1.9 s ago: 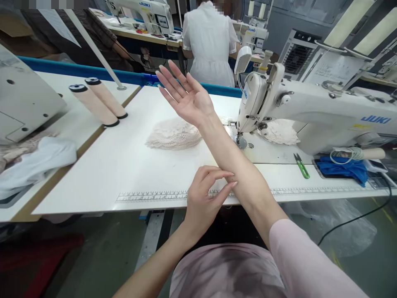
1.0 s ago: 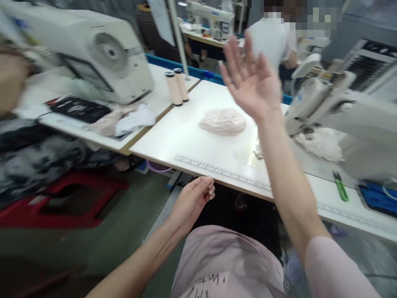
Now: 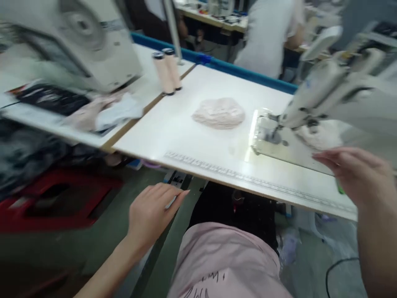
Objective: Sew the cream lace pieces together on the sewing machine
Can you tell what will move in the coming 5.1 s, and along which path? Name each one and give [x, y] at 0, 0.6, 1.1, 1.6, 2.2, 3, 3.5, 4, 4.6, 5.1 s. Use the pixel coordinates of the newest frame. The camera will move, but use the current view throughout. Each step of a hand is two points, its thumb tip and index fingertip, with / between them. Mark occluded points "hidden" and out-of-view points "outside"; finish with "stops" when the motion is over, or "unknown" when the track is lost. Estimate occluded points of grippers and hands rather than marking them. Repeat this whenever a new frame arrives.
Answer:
cream lace piece: hidden [312, 128] [308, 130] [310, 134] [303, 142] [296, 148] [284, 151] [276, 158] [282, 157] [280, 161]
left hand: [185, 193]/[186, 194] [277, 143]/[285, 142] [275, 143]/[285, 141] [275, 141]/[286, 140] [273, 142]/[280, 140] [273, 141]/[273, 139] [279, 152]/[272, 148] [279, 152]/[275, 157] [278, 148]/[272, 155] [278, 154]/[282, 159]

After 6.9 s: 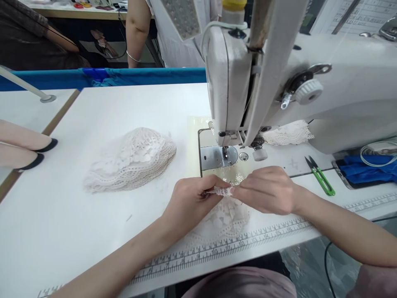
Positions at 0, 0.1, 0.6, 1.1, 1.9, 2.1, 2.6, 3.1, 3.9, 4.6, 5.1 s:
cream lace piece: [223, 215] [222, 217] [235, 203] [231, 197] [230, 187] [231, 184] [231, 183] [232, 179] [227, 170] [230, 160] [227, 167]
left hand: [224, 187]/[228, 190] [228, 188]/[228, 193] [226, 187]/[234, 180] [227, 185]/[234, 177] [228, 184]/[232, 170] [229, 183]/[233, 168] [230, 182]/[231, 166] [228, 179]/[231, 164] [221, 194]/[221, 196] [228, 168]/[214, 177] [227, 185]/[229, 183]
right hand: [237, 192]/[238, 197] [234, 187]/[234, 192] [232, 165]/[233, 169] [231, 169]/[223, 157] [235, 170]/[233, 163] [236, 167]/[234, 162] [237, 166]/[235, 162] [238, 163]/[238, 161] [249, 179]/[251, 186] [242, 156]/[240, 160] [242, 177]/[239, 182]

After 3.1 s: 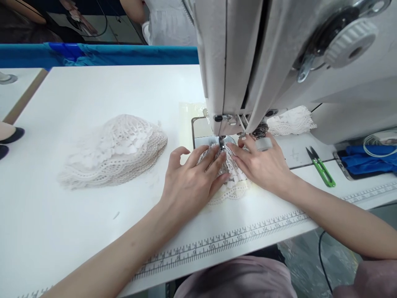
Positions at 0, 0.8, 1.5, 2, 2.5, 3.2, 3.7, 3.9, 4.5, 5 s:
cream lace piece: [230, 172] [224, 162] [227, 151] [224, 159] [224, 158] [223, 153] [226, 150] [224, 151] [222, 153] [214, 143]
left hand: [225, 172]/[228, 156] [217, 188]/[218, 190] [225, 160]/[210, 170] [224, 179]/[226, 176] [218, 180]/[234, 170] [218, 166]/[228, 157] [221, 155]/[224, 168] [220, 160]/[222, 169] [220, 180]/[230, 169] [216, 166]/[228, 158]
right hand: [236, 155]/[235, 153] [247, 172]/[250, 179] [240, 147]/[238, 151] [241, 169]/[237, 175] [240, 168]/[235, 174] [241, 155]/[233, 161] [232, 155]/[230, 156] [232, 161]/[231, 163] [239, 164]/[234, 171] [234, 154]/[231, 159]

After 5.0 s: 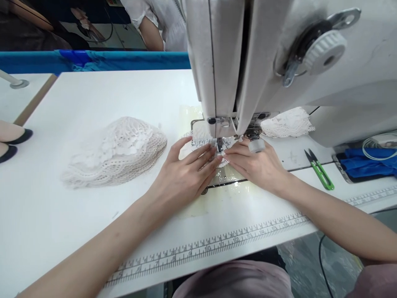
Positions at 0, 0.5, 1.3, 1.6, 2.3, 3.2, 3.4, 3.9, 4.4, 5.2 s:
cream lace piece: [212, 145] [214, 146] [207, 139] [206, 138] [217, 170] [228, 175] [227, 174] [228, 172] [225, 162] [225, 162]
left hand: [214, 167]/[225, 159] [216, 177]/[226, 164] [215, 168]/[227, 156] [215, 167]/[224, 155] [206, 163]/[213, 157] [223, 176]/[227, 162] [223, 176]/[227, 162] [224, 174]/[225, 159] [216, 180]/[221, 173] [215, 179]/[227, 168]
right hand: [232, 156]/[229, 160] [229, 165]/[226, 160] [228, 159]/[228, 155] [229, 157]/[230, 154] [241, 158]/[228, 161] [235, 158]/[230, 155] [235, 158]/[230, 154] [237, 158]/[228, 156] [225, 188]/[228, 163] [241, 166]/[229, 171]

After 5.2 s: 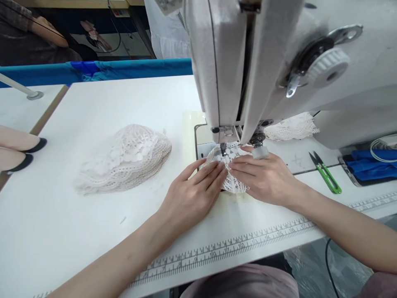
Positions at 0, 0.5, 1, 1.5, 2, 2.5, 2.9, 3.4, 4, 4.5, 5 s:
cream lace piece: [228, 167] [228, 163] [223, 159] [220, 153] [218, 147] [213, 141] [210, 139] [205, 139] [219, 204] [214, 198] [204, 198]
left hand: [219, 184]/[231, 173] [219, 177]/[228, 164] [219, 182]/[228, 171] [222, 184]/[227, 169] [222, 179]/[225, 163] [223, 176]/[223, 157] [223, 173]/[222, 155] [218, 170]/[216, 153] [216, 178]/[210, 180] [206, 179]/[205, 170] [221, 184]/[214, 177]
right hand: [244, 171]/[233, 176] [243, 166]/[229, 168] [236, 170]/[228, 168] [239, 169]/[229, 169] [241, 164]/[229, 162] [241, 162]/[227, 160] [241, 160]/[229, 157] [250, 154]/[240, 157] [231, 173]/[229, 168] [226, 192]/[225, 184] [230, 181]/[226, 172]

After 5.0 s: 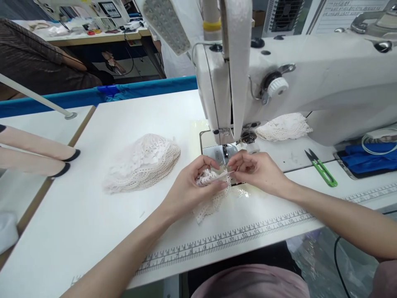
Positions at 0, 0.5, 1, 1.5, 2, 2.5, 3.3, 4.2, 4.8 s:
cream lace piece: [210, 190] [215, 185] [220, 191] [221, 198] [225, 181] [221, 170] [219, 165] [218, 163] [221, 159]
left hand: [223, 178]/[217, 173] [214, 178]/[208, 193] [214, 183]/[212, 197] [226, 189]/[230, 189] [226, 180]/[224, 163] [229, 180]/[233, 170] [225, 174]/[233, 164] [228, 182]/[228, 171] [212, 157]/[222, 161]
right hand: [232, 176]/[228, 169] [235, 179]/[225, 174] [234, 183]/[228, 185] [237, 193]/[239, 198] [232, 166]/[232, 170] [239, 162]/[230, 161] [243, 162]/[235, 161] [242, 162]/[231, 161] [233, 157]/[230, 158]

